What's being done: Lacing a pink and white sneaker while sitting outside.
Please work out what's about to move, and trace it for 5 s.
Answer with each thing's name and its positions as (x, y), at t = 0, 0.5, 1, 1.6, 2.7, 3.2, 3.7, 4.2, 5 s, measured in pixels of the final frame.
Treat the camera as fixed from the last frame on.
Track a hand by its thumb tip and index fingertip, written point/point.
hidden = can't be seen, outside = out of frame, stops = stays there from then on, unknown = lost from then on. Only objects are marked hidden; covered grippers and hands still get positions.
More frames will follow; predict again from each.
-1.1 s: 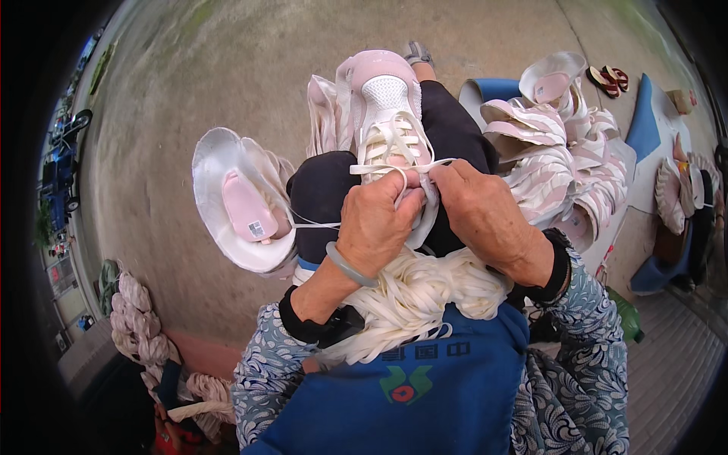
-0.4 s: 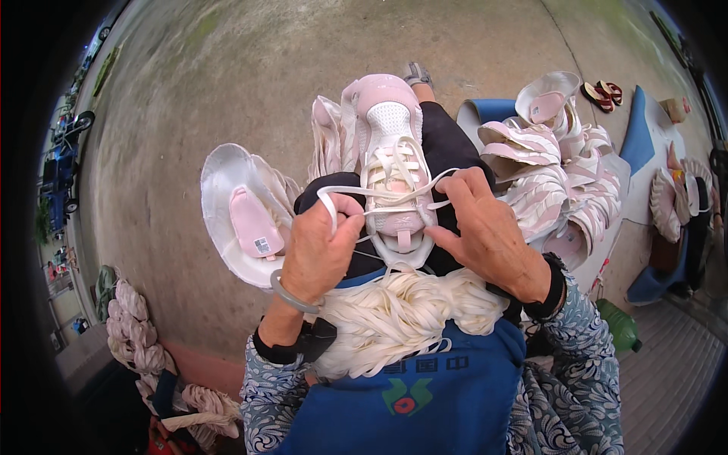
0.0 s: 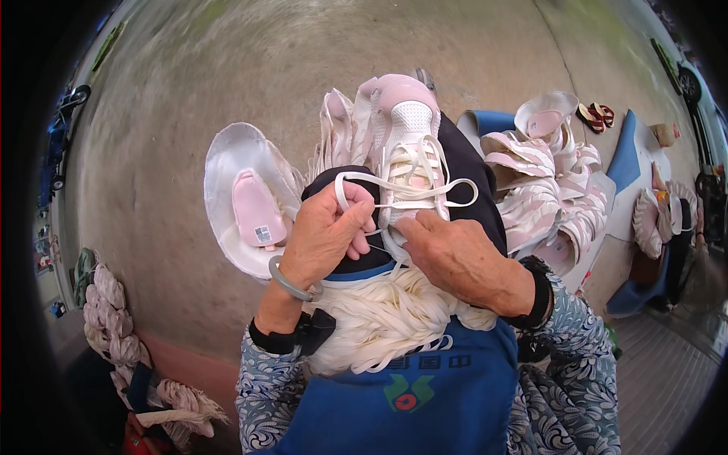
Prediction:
left hand: (367, 202)/(370, 204) (356, 208)/(364, 201) (369, 196)/(369, 189) (374, 204)/(367, 194) (376, 189)/(373, 182) (376, 200)/(375, 187) (373, 196)/(369, 188) (361, 199)/(366, 188) (382, 159)/(385, 153)
right hand: (423, 251)/(419, 240) (409, 235)/(407, 215) (390, 222)/(411, 213) (396, 220)/(413, 215) (431, 236)/(438, 234) (472, 222)/(481, 221) (472, 217)/(473, 205) (476, 197)/(476, 177) (449, 183)/(437, 152)

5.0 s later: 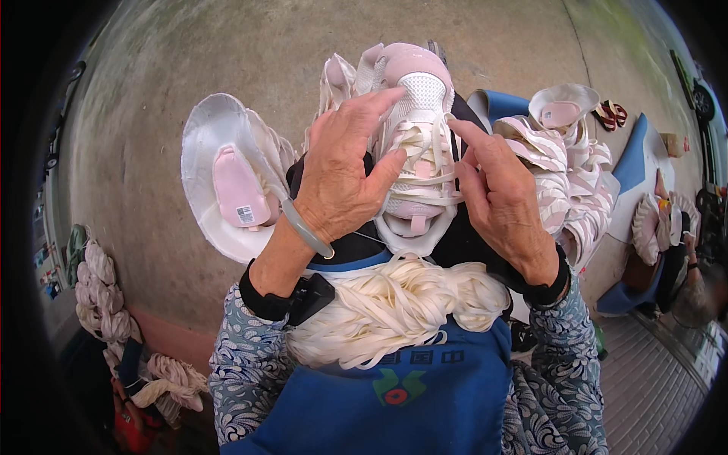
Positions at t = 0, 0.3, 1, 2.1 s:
pink and white sneaker upper: (417, 144) (417, 144) (413, 147) (402, 139)
white shoelace: (419, 168) (417, 165) (414, 171) (400, 156)
left hand: (388, 138)/(391, 131) (373, 149)/(370, 146) (346, 174)/(344, 157) (399, 238)/(388, 220)
right hand: (462, 172)/(452, 136) (461, 147)/(448, 115) (482, 174)/(490, 139) (429, 204)/(447, 183)

